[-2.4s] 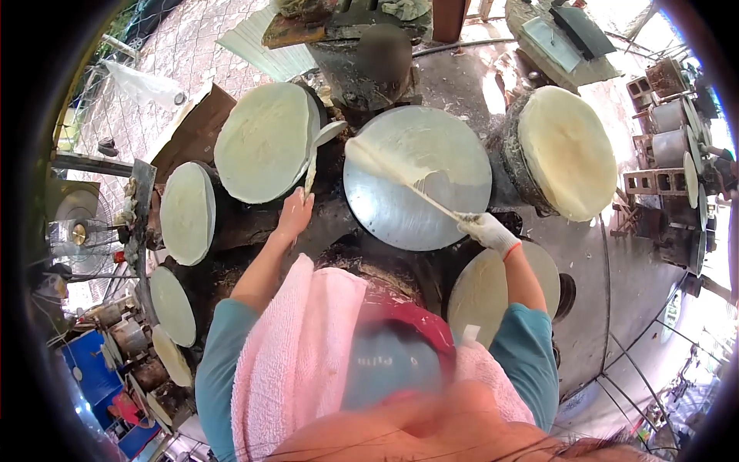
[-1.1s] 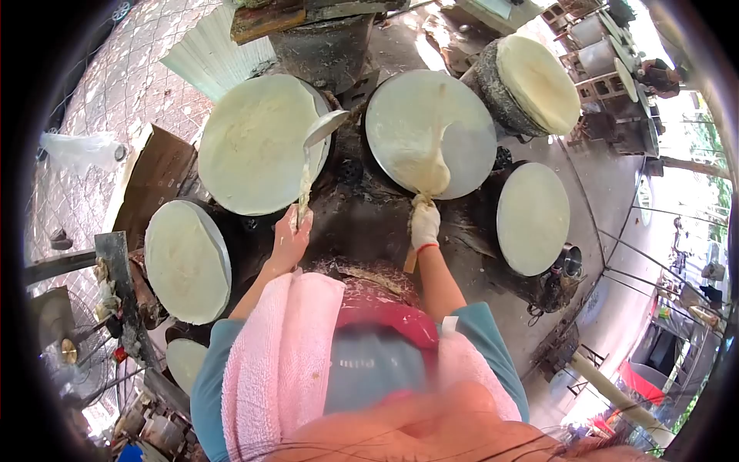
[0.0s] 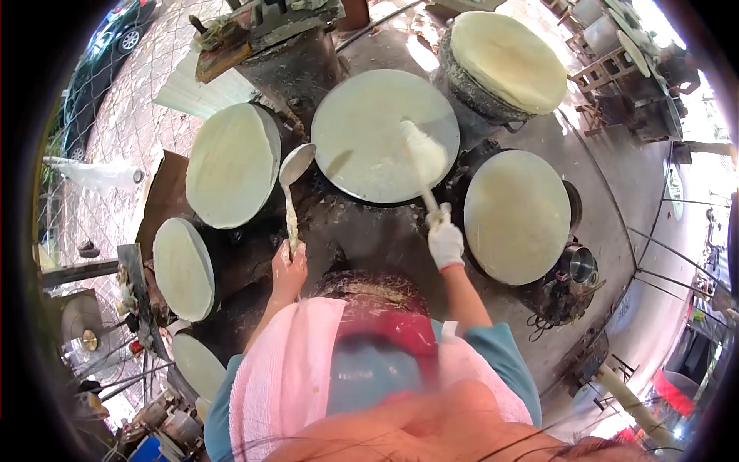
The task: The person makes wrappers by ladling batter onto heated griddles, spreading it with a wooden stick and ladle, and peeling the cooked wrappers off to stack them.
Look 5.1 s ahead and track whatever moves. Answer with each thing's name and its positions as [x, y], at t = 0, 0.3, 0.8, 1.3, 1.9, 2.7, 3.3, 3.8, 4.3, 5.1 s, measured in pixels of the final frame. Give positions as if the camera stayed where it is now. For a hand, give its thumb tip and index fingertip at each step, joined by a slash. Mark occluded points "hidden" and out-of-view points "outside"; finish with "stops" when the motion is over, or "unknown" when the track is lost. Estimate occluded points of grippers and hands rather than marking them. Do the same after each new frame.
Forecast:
metal ladle: [290, 208] [282, 215] [327, 173] [398, 122] [348, 154] [156, 262] [144, 258] [165, 190] [174, 163] [164, 168]
wooden spreading stick: [424, 185] [439, 109] [439, 194] [435, 202] [429, 198] [242, 114] [212, 66] outside [462, 47] [245, 172]
thin round wrapper: [230, 165] [230, 165] [230, 165] [230, 165] [230, 165] [230, 165] [217, 153] outside [499, 47] [498, 53]
left hand: [301, 247]/[302, 250] [296, 255]/[298, 257] [335, 203]/[333, 212] [402, 132]/[401, 136] [334, 160]/[341, 161] [159, 274]/[168, 275] [143, 270]/[152, 269] [160, 210]/[169, 205] [166, 185]/[178, 181] [171, 179]/[169, 181]
right hand: [434, 220]/[448, 204] [449, 128]/[465, 125] [442, 220]/[438, 215] [432, 232]/[430, 227] [430, 211]/[426, 214] [261, 158]/[276, 129] [221, 115]/[229, 104] outside [501, 67]/[499, 59] [246, 191]/[253, 181]

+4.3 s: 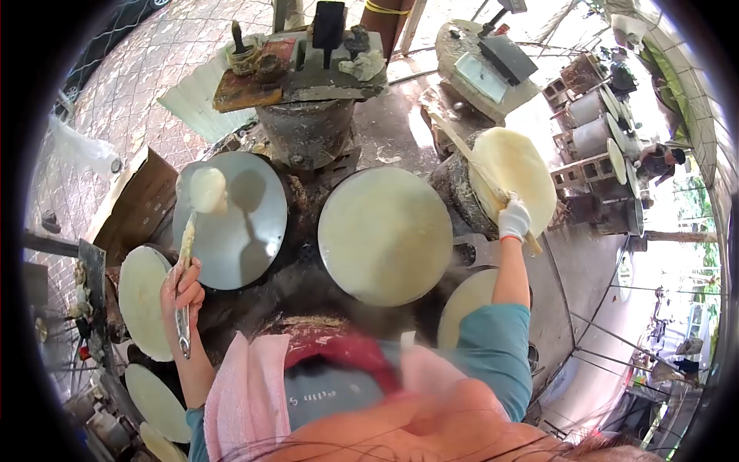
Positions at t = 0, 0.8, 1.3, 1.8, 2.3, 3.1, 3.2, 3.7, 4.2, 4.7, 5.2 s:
metal ladle: [189, 237] [160, 207] [144, 260] [145, 289] [150, 298] [160, 285] [163, 275] [208, 311] [148, 324] [158, 343] [169, 353]
wooden spreading stick: [483, 176] [247, 241] [231, 224] [253, 207] [226, 223] [223, 232] [241, 210] [248, 259] [200, 269] [225, 264] [254, 234]
left hand: [178, 260]/[193, 261] [167, 224]/[163, 222] [154, 282]/[156, 282] [159, 305]/[163, 305] [164, 313]/[168, 312] [172, 304]/[172, 307] [175, 293]/[174, 298] [211, 339]/[210, 339] [162, 346]/[161, 341] [174, 364]/[176, 360] [189, 366]/[192, 367]
right hand: [510, 206]/[510, 196] [247, 264]/[253, 252] [245, 251]/[248, 240] [264, 225]/[268, 220] [253, 234]/[254, 231] [258, 222]/[257, 219] [266, 208]/[264, 202] [285, 259]/[282, 249] [208, 293]/[214, 293] [240, 297]/[247, 294] [275, 266]/[283, 268]

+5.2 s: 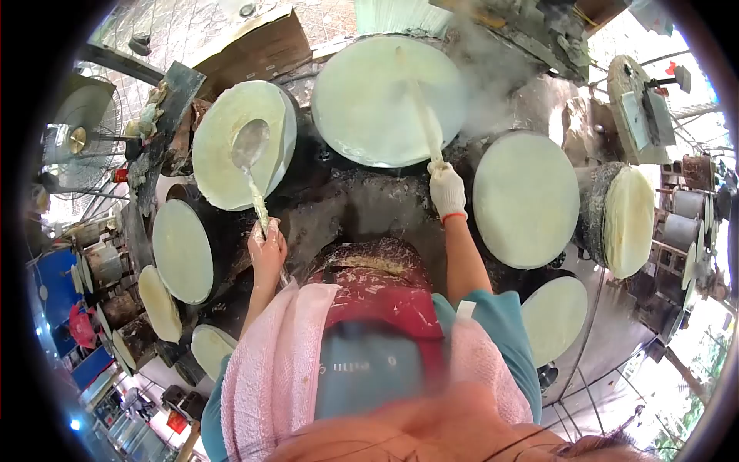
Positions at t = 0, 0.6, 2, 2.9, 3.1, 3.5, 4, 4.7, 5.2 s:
metal ladle: [256, 196] [275, 187] [319, 123] [294, 153] [244, 163] [168, 234] [165, 238] [299, 255] [321, 337]
wooden spreading stick: [426, 125] [421, 149] [430, 150] [411, 165] [384, 158] [284, 113] [235, 79] [682, 247] [624, 224]
thin round wrapper: [239, 146] [239, 146] [239, 146] [239, 146] [239, 146] [239, 146] [224, 137] [686, 240] [643, 240]
left hand: [275, 222]/[278, 225] [291, 212]/[295, 216] [328, 141]/[329, 152] [287, 161]/[286, 163] [237, 186]/[250, 188] [172, 250]/[179, 247] [165, 251]/[172, 248] [289, 270]/[307, 268] [317, 351]/[333, 343]
right hand: [433, 166]/[435, 173] [440, 175]/[446, 167] [438, 172]/[437, 167] [417, 184]/[415, 189] [416, 186]/[416, 182] [283, 147]/[291, 146] [229, 120]/[238, 106] [682, 261]/[685, 250] [630, 239]/[632, 230]

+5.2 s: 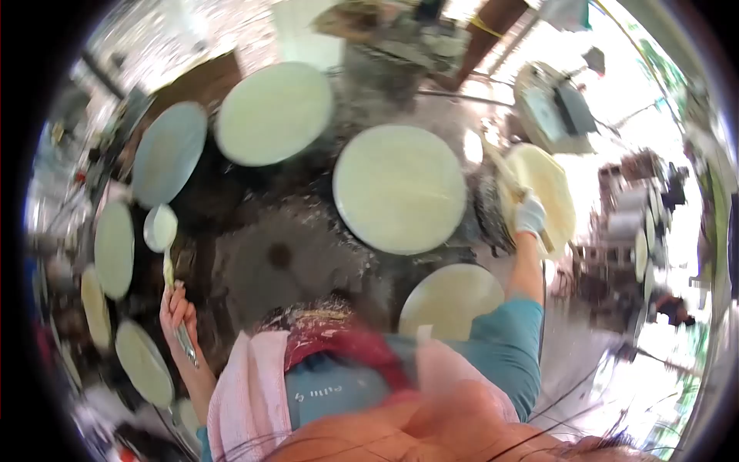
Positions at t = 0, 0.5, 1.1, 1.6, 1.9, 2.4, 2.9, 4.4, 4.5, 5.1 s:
metal ladle: [169, 273] [181, 429] [205, 426] [225, 438] outside outside outside [109, 381] [115, 370] [138, 413]
wooden spreading stick: [514, 187] [317, 169] [195, 375] [239, 405] [214, 423] [151, 392] [166, 413] [84, 291] [79, 295] [121, 362]
thin round wrapper: [143, 363] [143, 363] [143, 363] [143, 363] [143, 363] [143, 363] [143, 363] [100, 309] stops
left hand: [165, 288]/[177, 281] [186, 432]/[188, 427] [214, 429]/[217, 429] [228, 438]/[229, 436] outside outside outside [110, 379]/[113, 374] [115, 368]/[121, 366] [145, 409]/[143, 414]
right hand: [526, 201]/[526, 192] [325, 261]/[319, 246] [221, 387]/[213, 375] [249, 400]/[250, 392] [225, 414]/[219, 410] [176, 394]/[167, 384] [165, 397]/[158, 393] [87, 294]/[86, 290] [88, 303]/[87, 299] [124, 356]/[127, 354]

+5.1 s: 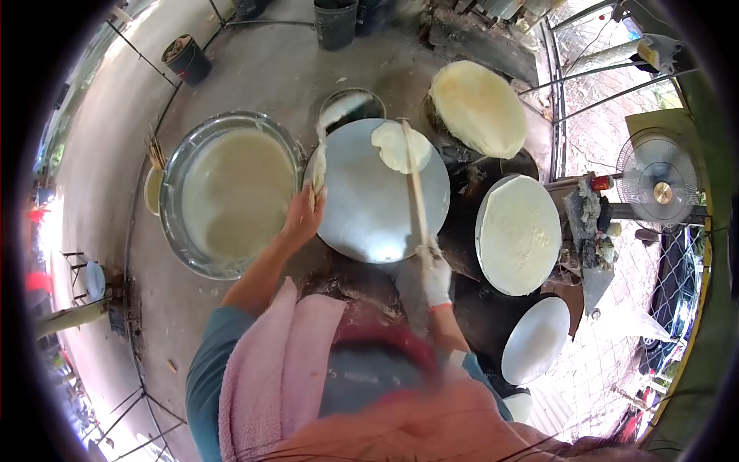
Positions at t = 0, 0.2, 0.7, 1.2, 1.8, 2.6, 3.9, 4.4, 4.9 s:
metal ladle: [320, 159] [317, 185] [284, 213] [278, 238] [273, 262] [301, 234] [215, 277] [268, 298] [277, 294]
wooden spreading stick: [418, 202] [403, 210] [401, 194] [423, 165] [398, 197] [411, 208] [391, 228] [429, 230] [424, 161]
left hand: [321, 193]/[315, 186] [314, 220]/[309, 213] [291, 247]/[287, 244] [296, 272]/[294, 267] [288, 285]/[290, 288] [297, 258]/[290, 257] [230, 297]/[231, 301] [285, 315]/[286, 318] [298, 317]/[298, 320]
right hand: [424, 243]/[421, 237] [405, 240]/[401, 244] [428, 232]/[422, 230] [450, 200]/[443, 196] [437, 213]/[431, 210] [434, 216]/[428, 214] [394, 264]/[398, 268] [436, 247]/[436, 251] [439, 183]/[449, 185]

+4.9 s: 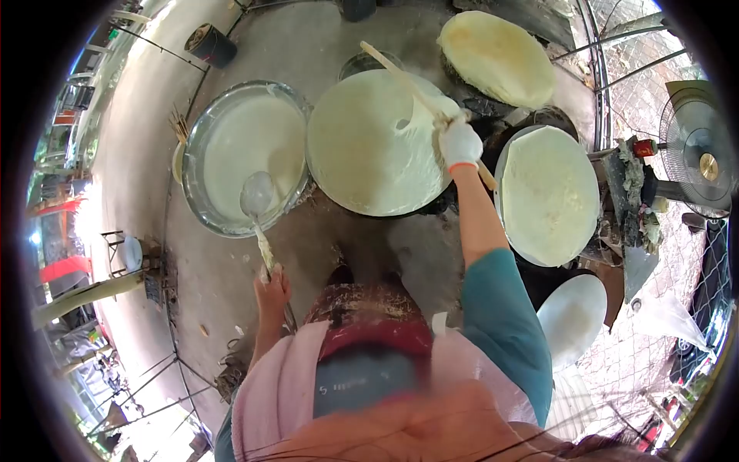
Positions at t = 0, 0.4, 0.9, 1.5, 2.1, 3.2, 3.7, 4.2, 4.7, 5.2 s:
metal ladle: [262, 240] [290, 212] [389, 110] [332, 142] [535, 337] [614, 303] [589, 294] [580, 308] [572, 309] [566, 290]
wooden spreading stick: [425, 104] [449, 188] [447, 194] [368, 178] [497, 379] [563, 359] [575, 345] [580, 346] [585, 347] [576, 342]
left hand: [281, 265]/[282, 269] [300, 239]/[303, 246] [389, 123]/[386, 131] [333, 144]/[331, 151] [524, 332]/[512, 344] [595, 311]/[600, 305] [574, 307]/[568, 302] [566, 321]/[559, 324] [558, 322]/[552, 326] [551, 305]/[544, 299]
right hand: [443, 126]/[456, 129] [451, 220]/[445, 217] [446, 238]/[441, 233] [369, 226]/[360, 236] [469, 394]/[471, 386] [547, 367]/[543, 361] [554, 364]/[549, 359] [560, 379]/[558, 372] [569, 376]/[568, 369] [568, 373]/[565, 367]

